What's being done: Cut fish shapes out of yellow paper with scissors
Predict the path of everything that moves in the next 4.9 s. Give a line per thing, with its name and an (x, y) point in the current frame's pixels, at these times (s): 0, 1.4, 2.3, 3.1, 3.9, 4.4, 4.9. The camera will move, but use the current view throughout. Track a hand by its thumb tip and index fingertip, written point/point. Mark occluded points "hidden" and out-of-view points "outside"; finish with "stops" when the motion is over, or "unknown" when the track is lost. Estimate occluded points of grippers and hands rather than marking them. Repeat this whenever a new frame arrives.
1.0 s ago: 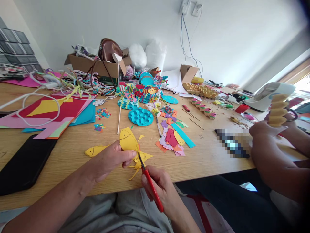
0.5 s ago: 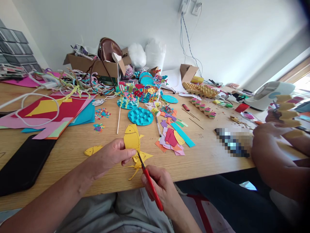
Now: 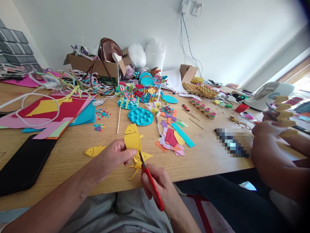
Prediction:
left hand: (137, 152)/(132, 159) (138, 153)/(130, 158) (137, 152)/(131, 156) (135, 152)/(129, 158) (135, 150)/(129, 155) (137, 150)/(131, 156) (140, 146)/(138, 145)

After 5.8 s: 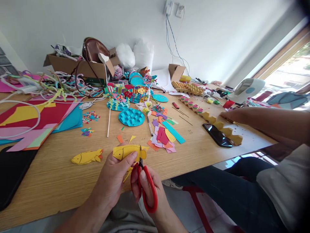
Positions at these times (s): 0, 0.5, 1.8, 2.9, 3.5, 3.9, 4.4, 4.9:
red-handled scissors: (145, 181) (145, 180) (140, 168) (146, 129) (134, 135) (132, 147) stops
yellow paper fish with rounded tail: (129, 152) (130, 152) (124, 147) (124, 128) (113, 123) (107, 119) (109, 120) (109, 121)
left hand: (138, 152)/(136, 154) (140, 152)/(137, 152) (133, 144)/(132, 146) (131, 133)/(128, 134) (121, 126)/(119, 128) (116, 121)/(116, 125) (117, 122)/(117, 126) (118, 123)/(118, 127)
right hand: (140, 170)/(132, 183) (139, 169)/(137, 185) (133, 157)/(132, 175) (131, 132)/(135, 131) (124, 134)/(128, 137) (121, 142)/(130, 154) stops

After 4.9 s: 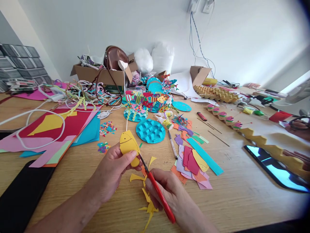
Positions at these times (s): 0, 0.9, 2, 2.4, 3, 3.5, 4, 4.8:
red-handled scissors: (155, 187) (158, 191) (159, 195) (159, 194) (161, 197) (167, 208) stops
yellow paper fish with rounded tail: (130, 148) (133, 150) (135, 152) (135, 153) (137, 159) (144, 170) (145, 171) (141, 171)
left hand: (140, 151)/(140, 156) (143, 155)/(143, 159) (145, 158)/(144, 161) (146, 159)/(146, 162) (146, 156)/(140, 159) (154, 166)/(147, 166) (158, 167)/(149, 168) (150, 165)/(145, 163)
right hand: (140, 176)/(155, 194) (145, 182)/(159, 198) (148, 186)/(160, 202) (145, 185)/(160, 202) (148, 189)/(160, 206) (156, 189)/(152, 208) (152, 186)/(155, 207) (151, 191)/(162, 213)

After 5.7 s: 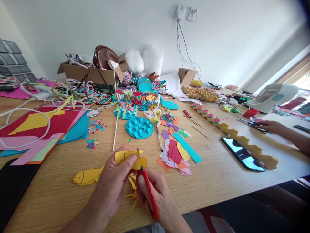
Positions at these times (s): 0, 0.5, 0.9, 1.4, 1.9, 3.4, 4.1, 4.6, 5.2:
red-handled scissors: (148, 187) (148, 188) (148, 164) (146, 159) (144, 177) (141, 193) (140, 194) (140, 194) (145, 199)
yellow paper fish with rounded tail: (130, 159) (128, 159) (125, 165) (123, 162) (118, 156) (117, 156) (118, 157) (118, 157) (123, 159)
left hand: (140, 154)/(135, 157) (136, 155)/(133, 156) (134, 171)/(130, 170) (135, 163)/(134, 163) (126, 158)/(126, 163) (127, 158)/(127, 164) (128, 159)/(128, 166) (126, 157)/(123, 161) (133, 159)/(128, 162)
right hand: (134, 174)/(142, 191) (134, 176)/(144, 194) (131, 172)/(141, 170) (130, 164)/(135, 162) (130, 171)/(140, 182) (131, 185)/(142, 202) (128, 187)/(142, 202) (128, 188)/(144, 203) (132, 186)/(140, 206)

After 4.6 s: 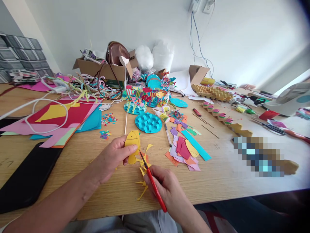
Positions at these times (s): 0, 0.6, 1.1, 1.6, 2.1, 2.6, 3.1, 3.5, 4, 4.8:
red-handled scissors: (152, 181) (157, 185) (158, 186) (159, 185) (158, 185) (158, 185) (160, 186) (162, 187) (161, 187) (159, 187)
yellow paper fish with rounded tail: (133, 146) (137, 148) (140, 150) (140, 150) (140, 152) (143, 154) (144, 154) (145, 156) (144, 155) (142, 156)
left hand: (140, 146)/(136, 150) (146, 148)/(141, 151) (149, 149)/(144, 153) (148, 150)/(144, 154) (147, 151)/(144, 154) (151, 153)/(146, 154) (154, 154)/(148, 156) (154, 155)/(149, 156) (152, 155)/(147, 155) (150, 154)/(146, 155)
right hand: (141, 175)/(155, 189) (145, 172)/(151, 191) (146, 174)/(155, 193) (148, 172)/(153, 190) (147, 173)/(154, 191) (146, 173)/(153, 189) (147, 172)/(155, 191) (149, 171)/(154, 191) (148, 174)/(157, 189) (145, 175)/(153, 192)

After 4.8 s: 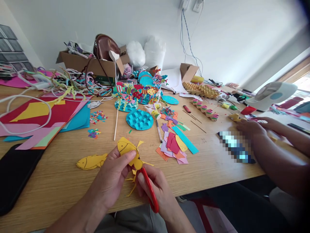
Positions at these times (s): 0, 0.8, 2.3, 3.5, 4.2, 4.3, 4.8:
yellow paper fish with rounded tail: (130, 152) (132, 154) (132, 155) (129, 157) (127, 160) stops
left hand: (139, 150)/(135, 152) (140, 151)/(136, 154) (141, 155)/(137, 155) (137, 155)/(136, 157) (136, 159)/(134, 161) stops
right hand: (133, 171)/(142, 187) (137, 170)/(145, 187) (137, 172)/(146, 189) (138, 179)/(149, 195) (136, 182)/(147, 197) stops

